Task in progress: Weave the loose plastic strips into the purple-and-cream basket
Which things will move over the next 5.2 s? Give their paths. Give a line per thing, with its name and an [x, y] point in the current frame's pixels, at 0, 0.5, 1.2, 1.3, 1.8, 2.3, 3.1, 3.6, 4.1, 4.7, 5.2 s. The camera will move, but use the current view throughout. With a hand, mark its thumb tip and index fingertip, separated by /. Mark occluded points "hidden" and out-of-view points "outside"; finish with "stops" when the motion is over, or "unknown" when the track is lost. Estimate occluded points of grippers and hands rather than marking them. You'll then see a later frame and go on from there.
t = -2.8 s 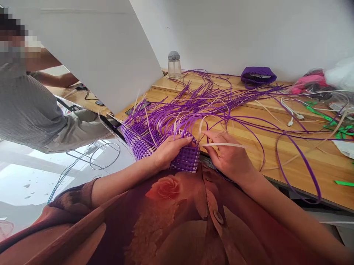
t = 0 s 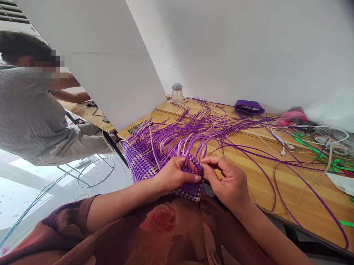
purple plastic strip: [206, 149] [202, 144] [206, 151] [206, 151] [205, 152] [208, 151] [205, 148] [210, 155] [211, 159] [198, 150] [196, 145]
left hand: [205, 180]/[197, 174] [205, 180]/[199, 175] [205, 178]/[196, 173] [206, 177]/[196, 174] [204, 176]/[196, 174] [205, 182]/[199, 174] [200, 176]/[192, 173] [202, 176]/[193, 173] [198, 175]/[193, 172] [201, 179]/[193, 177] [201, 181]/[193, 175]
right hand: [205, 166]/[201, 163] [204, 162]/[194, 157] [205, 164]/[204, 171] [205, 163]/[202, 169] [210, 175]/[202, 166] [197, 169]/[192, 164] [198, 166]/[193, 164] [207, 155]/[213, 163] [203, 176]/[196, 173] [193, 158]/[199, 166] [197, 155]/[198, 159]

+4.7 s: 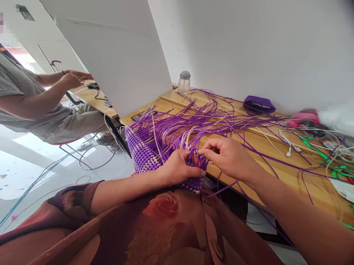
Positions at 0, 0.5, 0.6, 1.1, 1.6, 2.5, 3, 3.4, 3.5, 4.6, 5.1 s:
cream plastic strip: hidden hidden hidden hidden [217, 151] [218, 159] [219, 157] [219, 157] [219, 156] [221, 153] [218, 152]
purple plastic strip: [206, 144] [203, 138] [209, 143] [214, 152] [213, 138] hidden hidden hidden hidden [216, 181] [213, 176]
left hand: [206, 173]/[198, 170] [206, 175]/[197, 169] [206, 174]/[197, 167] [208, 169]/[200, 161] [205, 168]/[196, 162] [206, 162]/[197, 164] [208, 162]/[199, 168] [205, 165]/[196, 165] [205, 165]/[196, 166] [209, 162]/[197, 164] [210, 167]/[199, 165]
right hand: [200, 152]/[205, 160] [204, 149]/[204, 153] [206, 150]/[205, 154] [211, 169]/[211, 173] [210, 173]/[206, 170] [213, 172]/[215, 183] [208, 165]/[209, 175] [207, 166]/[211, 178] [207, 167]/[211, 179] [211, 169]/[209, 168] [206, 158]/[206, 159]

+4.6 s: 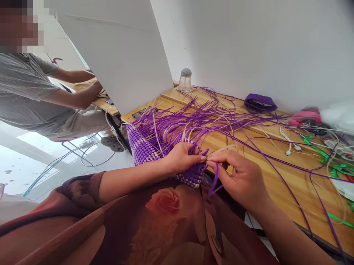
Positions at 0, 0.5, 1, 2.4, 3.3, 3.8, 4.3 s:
purple plastic strip: [216, 177] [213, 173] [211, 164] [205, 163] [204, 151] [218, 153] [236, 156]
left hand: [209, 159]/[197, 161] [210, 164]/[199, 162] [207, 164]/[199, 162] [207, 166]/[199, 163] [207, 167]/[199, 164] [209, 167]/[202, 165] [210, 164]/[203, 159]
right hand: [211, 165]/[209, 164] [206, 156]/[206, 157] [212, 176]/[208, 167] [209, 166]/[205, 166] [204, 157]/[202, 156] unknown

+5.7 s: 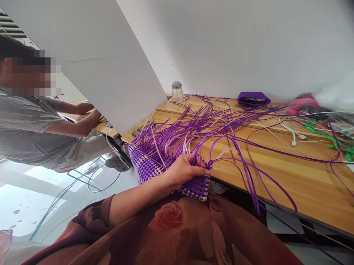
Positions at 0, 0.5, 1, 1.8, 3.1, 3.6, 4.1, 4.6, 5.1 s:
purple plastic strip: [238, 159] [238, 159] [220, 153] [204, 148] [209, 181] [207, 176] [211, 189] [217, 187] [214, 186]
left hand: [219, 175]/[207, 170] [219, 176]/[206, 172] [217, 175]/[205, 170] [215, 175]/[204, 172] [211, 171]/[204, 171] [210, 170]/[203, 171] stops

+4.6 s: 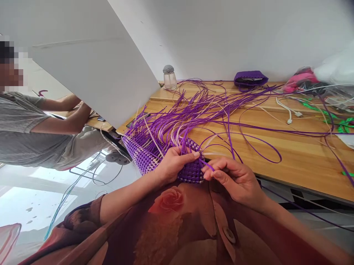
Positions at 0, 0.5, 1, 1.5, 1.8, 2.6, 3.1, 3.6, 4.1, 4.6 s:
purple plastic strip: [210, 167] [207, 167] [202, 170] [205, 160] [217, 120] [228, 112] [204, 143] [201, 144] [204, 148] [203, 176]
left hand: [202, 153]/[196, 156] [202, 151]/[199, 158] [202, 156]/[199, 159] [203, 155]/[197, 157] [203, 152]/[197, 157] [207, 165]/[205, 155] [205, 165]/[203, 152] [208, 162]/[203, 157] [205, 157]/[200, 156] [205, 160]/[203, 156]
right hand: [211, 171]/[210, 178] [207, 169]/[211, 178] [202, 175]/[208, 184] [200, 137]/[203, 142] [222, 97]/[227, 104] [234, 108]/[230, 107] [200, 154]/[204, 150] [203, 146]/[201, 140] [211, 152]/[199, 147] [202, 168]/[195, 146]

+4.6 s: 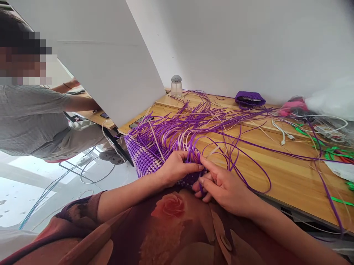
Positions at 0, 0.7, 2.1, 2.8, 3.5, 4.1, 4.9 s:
purple plastic strip: [201, 184] [209, 151] [205, 158] [204, 155] [205, 162] [210, 161] [207, 166]
left hand: [206, 168]/[204, 165] [203, 167]/[198, 164] [202, 169]/[198, 161] [202, 168]/[200, 158] [204, 162]/[196, 165] stops
right hand: [202, 176]/[196, 154] [215, 157]/[208, 159] [211, 156]/[203, 157] [209, 156]/[205, 160] [207, 168]/[204, 168] [205, 169]/[210, 173] [205, 179]/[200, 172]

